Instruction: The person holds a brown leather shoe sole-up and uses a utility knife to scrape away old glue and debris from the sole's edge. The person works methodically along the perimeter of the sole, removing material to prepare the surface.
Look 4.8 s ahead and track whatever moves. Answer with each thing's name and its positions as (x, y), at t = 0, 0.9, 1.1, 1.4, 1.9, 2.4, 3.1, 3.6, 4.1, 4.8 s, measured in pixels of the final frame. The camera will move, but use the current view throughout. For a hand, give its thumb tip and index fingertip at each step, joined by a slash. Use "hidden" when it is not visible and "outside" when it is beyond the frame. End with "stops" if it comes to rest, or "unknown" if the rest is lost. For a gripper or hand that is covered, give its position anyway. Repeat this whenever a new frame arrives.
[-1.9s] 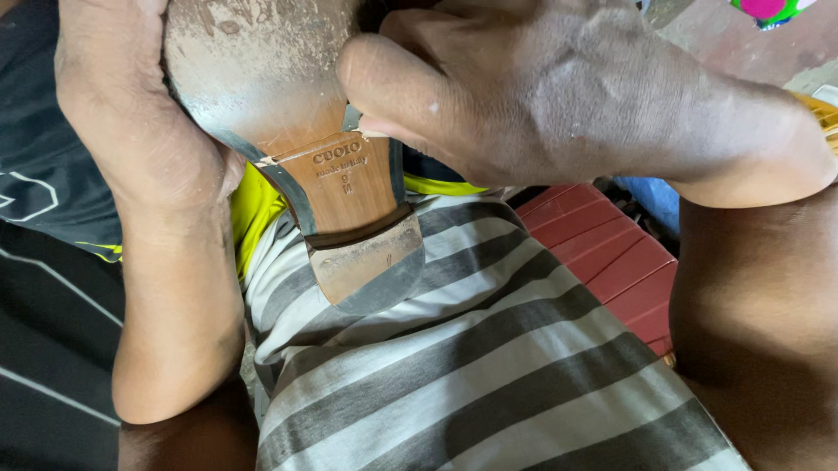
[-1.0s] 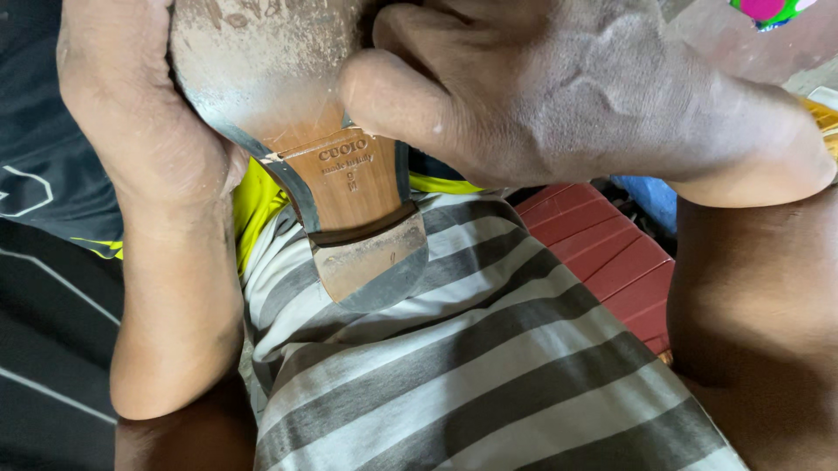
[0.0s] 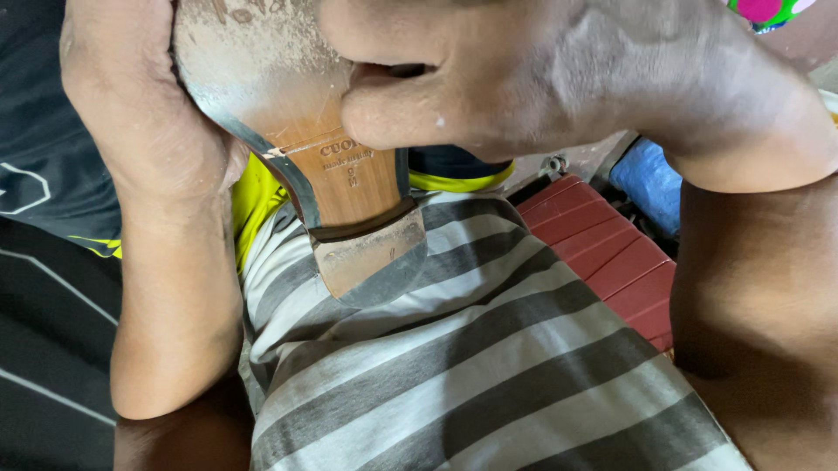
brown leather shoe: (301, 107) (299, 116) (298, 113) (296, 113) (299, 116) (303, 116) (291, 117) (298, 119) (296, 118) (379, 43)
left hand: outside outside (193, 4)/outside outside outside (176, 1)/outside (172, 2)/(204, 0) (174, 12)/outside (158, 20)/outside (356, 82)/(364, 53)
right hand: (422, 93)/(422, 86) (404, 113)/(391, 107) (396, 106)/(382, 99) (449, 105)/(430, 97) (420, 102)/(397, 97) (358, 119)/(331, 124) (343, 85)/(306, 76) (372, 108)/(357, 77) (431, 110)/(442, 67) outside

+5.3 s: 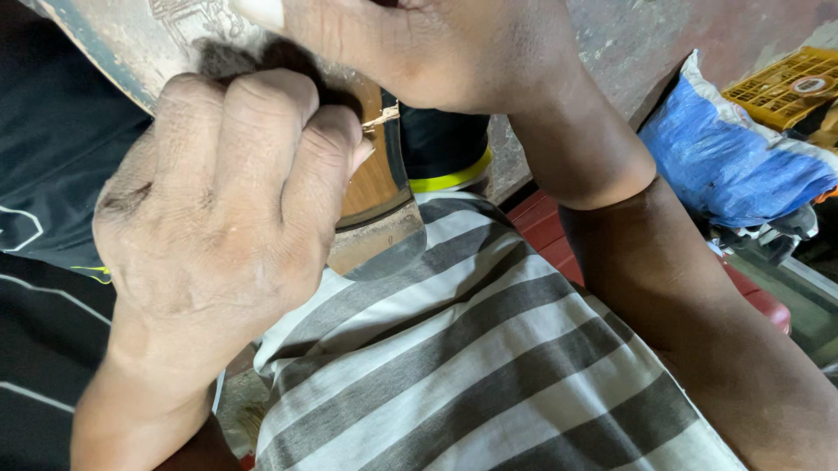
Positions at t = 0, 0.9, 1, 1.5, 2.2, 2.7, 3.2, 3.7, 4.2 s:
brown leather shoe: (327, 89) (310, 93) (303, 93) (279, 108) (245, 138) (243, 136) (250, 139) (262, 143) (265, 147)
utility knife: hidden hidden hidden hidden (330, 92) (270, 142) (272, 152) (286, 164) (294, 170)
left hand: (322, 158)/(313, 130) (307, 151)/(317, 123) (307, 142)/(309, 121) (70, 133)/(50, 77) (99, 84)/(108, 31) (112, 78)/(127, 41) (117, 75)/(136, 51) (121, 91)/(118, 41) (122, 95)/(119, 43)
right hand: (333, 10)/(342, 29) (316, 18)/(332, 42) (303, 21)/(339, 54) (324, 34)/(338, 48) (358, 97)/(335, 72) (323, 145)/(308, 124) (334, 137)/(308, 134) (369, 130)/(334, 146) (394, 127)/(363, 143)

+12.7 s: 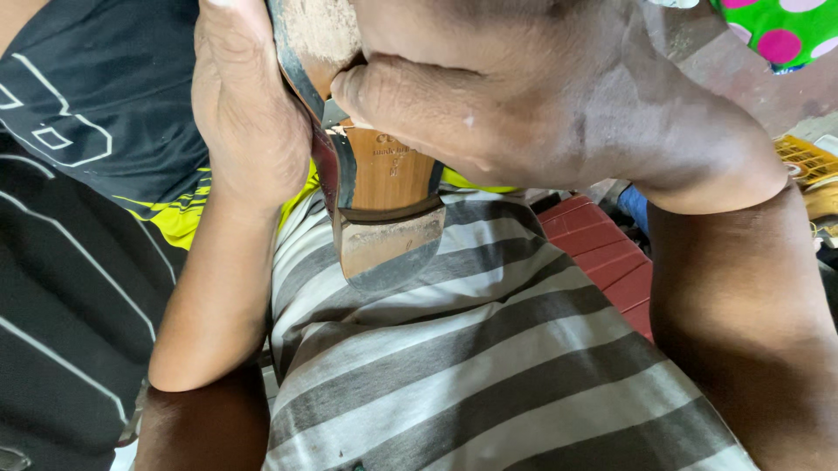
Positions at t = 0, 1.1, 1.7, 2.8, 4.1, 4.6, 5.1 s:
brown leather shoe: (351, 131) (351, 131) (360, 100) outside (320, 10) (287, 21) (274, 37)
utility knife: (334, 113) (333, 115) (434, 40) (487, 26) (423, 69) (406, 82) (392, 87)
left hand: (219, 7)/outside (246, 23)/outside (218, 15)/outside outside (260, 85)/(271, 56) (271, 115)/(252, 88) (248, 124)/(242, 99)
right hand: (448, 92)/(436, 96) (439, 100)/(421, 101) (465, 57)/(449, 52) (418, 74)/outside (358, 106)/(354, 12) (346, 120)/(340, 18) (340, 127)/(351, 58)

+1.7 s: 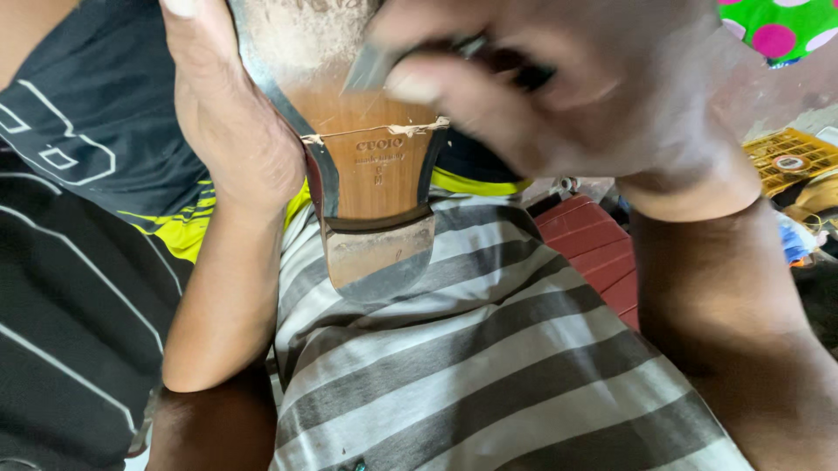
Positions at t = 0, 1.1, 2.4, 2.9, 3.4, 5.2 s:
brown leather shoe: (356, 105) outside (317, 20) (285, 31) (272, 45) outside
utility knife: (426, 52) (478, 36) (417, 77) (400, 89) (387, 94) hidden
left hand: (217, 23)/outside outside (259, 93)/(270, 66) (269, 121)/(251, 96) (247, 130)/(241, 106) (326, 120)/outside
right hand: (456, 68)/(441, 63) (411, 83)/outside (354, 112)/(350, 22) (342, 125)/(337, 28) (336, 132)/(347, 66) unknown

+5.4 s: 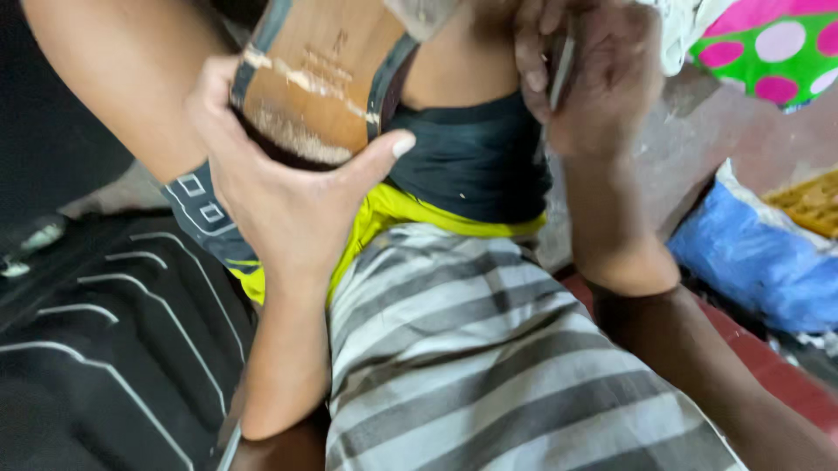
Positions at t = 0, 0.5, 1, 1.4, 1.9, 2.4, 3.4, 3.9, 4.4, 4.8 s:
brown leather shoe: (314, 81) (357, 102) (365, 94) (372, 94) (374, 91) (373, 90) (381, 85) stops
utility knife: (562, 71) (531, 97) (450, 106) (424, 103) (414, 95) (415, 93) (419, 88) stops
left hand: (407, 148)/(248, 85) (388, 136)/(295, 83) (363, 106)/(313, 82) (373, 113)/(315, 85) (377, 112)/(318, 88) (379, 118)/(317, 88) (398, 123)/(320, 81) stops
right hand: outside/(562, 13) (534, 110)/(536, 96) (479, 114)/(471, 80) (464, 119)/(459, 92) (456, 117)/(446, 83) (453, 116)/(443, 79) (459, 101)/(453, 71) (466, 101)/(456, 70) (473, 99)/(459, 71) (482, 102)/(461, 71)

